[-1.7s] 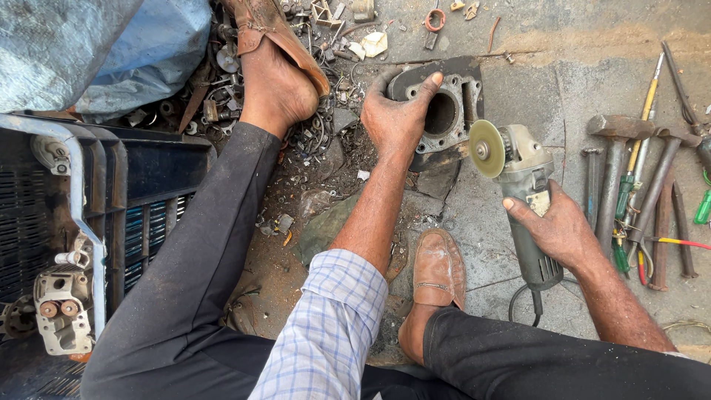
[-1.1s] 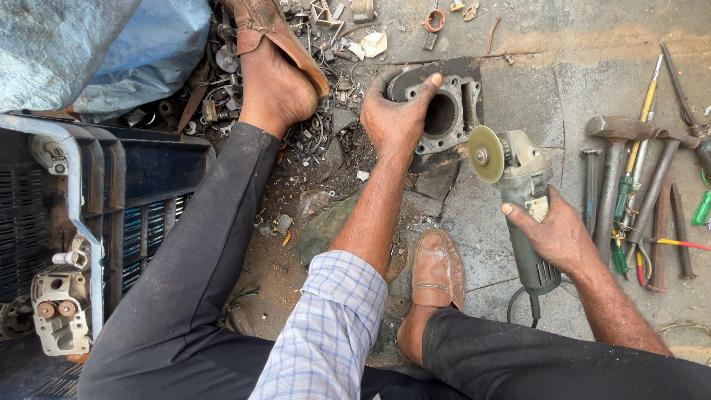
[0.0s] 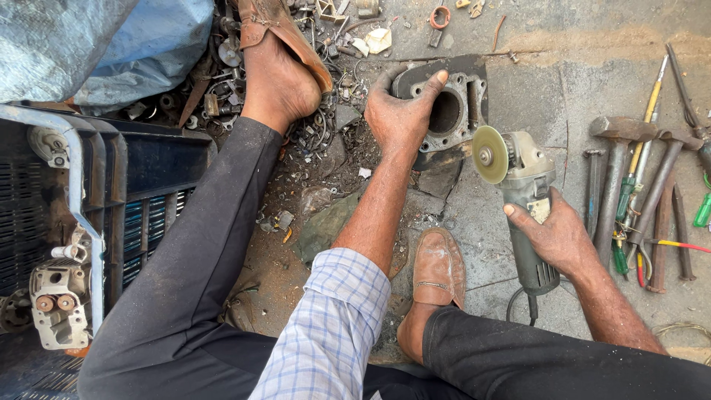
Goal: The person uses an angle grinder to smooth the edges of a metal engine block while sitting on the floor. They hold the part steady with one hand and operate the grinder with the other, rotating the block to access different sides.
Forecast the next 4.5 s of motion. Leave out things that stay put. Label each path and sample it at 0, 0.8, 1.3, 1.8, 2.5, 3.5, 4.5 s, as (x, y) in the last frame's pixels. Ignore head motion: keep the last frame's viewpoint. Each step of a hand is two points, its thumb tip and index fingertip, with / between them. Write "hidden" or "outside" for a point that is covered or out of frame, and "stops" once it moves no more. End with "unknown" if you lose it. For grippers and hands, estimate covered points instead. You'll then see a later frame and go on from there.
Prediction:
grey angle grinder with yellow disc: (528, 202) (528, 204) (529, 203) (530, 198) (533, 192) (535, 187) (534, 183)
right hand: (510, 209)/(538, 197) (510, 212)/(536, 200) (511, 211)/(538, 199) (511, 204)/(537, 192) (514, 202)/(545, 189) (515, 194)/(560, 178) (513, 190)/(559, 175)

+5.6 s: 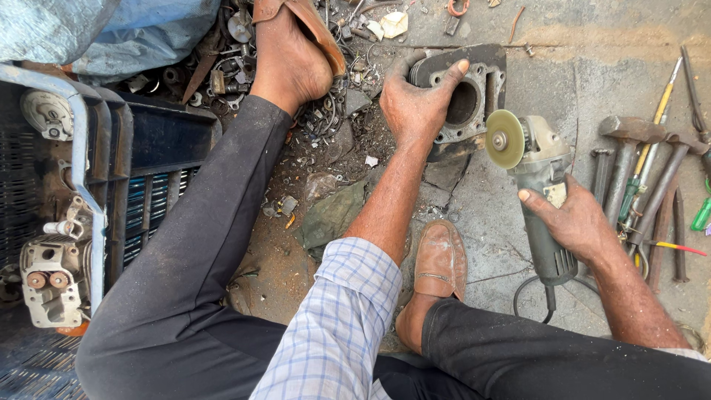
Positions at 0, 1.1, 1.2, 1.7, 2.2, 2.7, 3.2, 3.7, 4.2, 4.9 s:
grey angle grinder with yellow disc: (542, 188) (542, 184) (542, 184) (544, 189) (556, 182) (605, 192) (573, 186) (575, 145) (561, 137) (555, 133)
metal engine cylinder block: (461, 102) (461, 101) (460, 100) (462, 98) (462, 100) (463, 99) (466, 97) (472, 100) stops
left hand: (464, 67)/(423, 59) (464, 65)/(420, 55) (463, 64)/(420, 56) (467, 58)/(422, 52) (470, 61)/(428, 57) (466, 57)/(427, 52) (457, 43)/(416, 56) (460, 45)/(444, 47) (461, 45)/(449, 49) (465, 42)/(453, 47)
right hand: (527, 197)/(553, 191) (524, 192)/(563, 181) (526, 192)/(564, 186) (525, 197)/(563, 187) (540, 185)/(566, 174) (587, 209)/(577, 181) (572, 198)/(564, 182) (566, 149)/(572, 139) (555, 127)/(549, 136) (551, 126)/(548, 135)

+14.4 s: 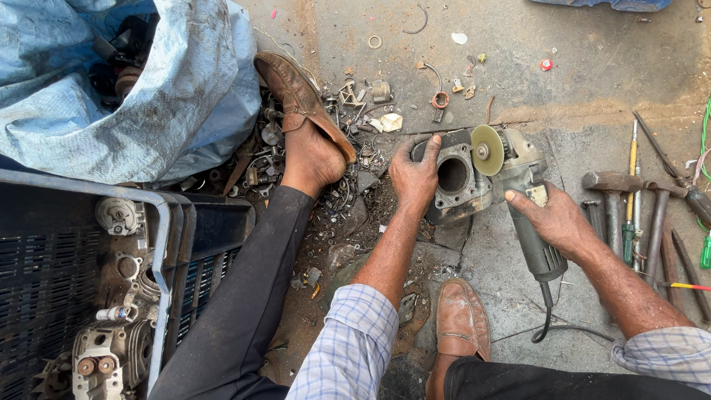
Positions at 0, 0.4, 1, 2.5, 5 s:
grey angle grinder with yellow disc: (526, 198) (526, 195) (530, 195) (592, 307) hidden
metal engine cylinder block: (453, 176) (453, 174) (456, 175) (439, 174) (447, 165)
left hand: (438, 137)/(431, 140) (438, 137)/(432, 139) (442, 135)/(433, 137) (411, 138)/(392, 139) (437, 174)/(386, 178)
right hand: (510, 197)/(530, 197) (512, 196)/(531, 196) (516, 195)/(545, 193) (618, 303)/(588, 304) unknown

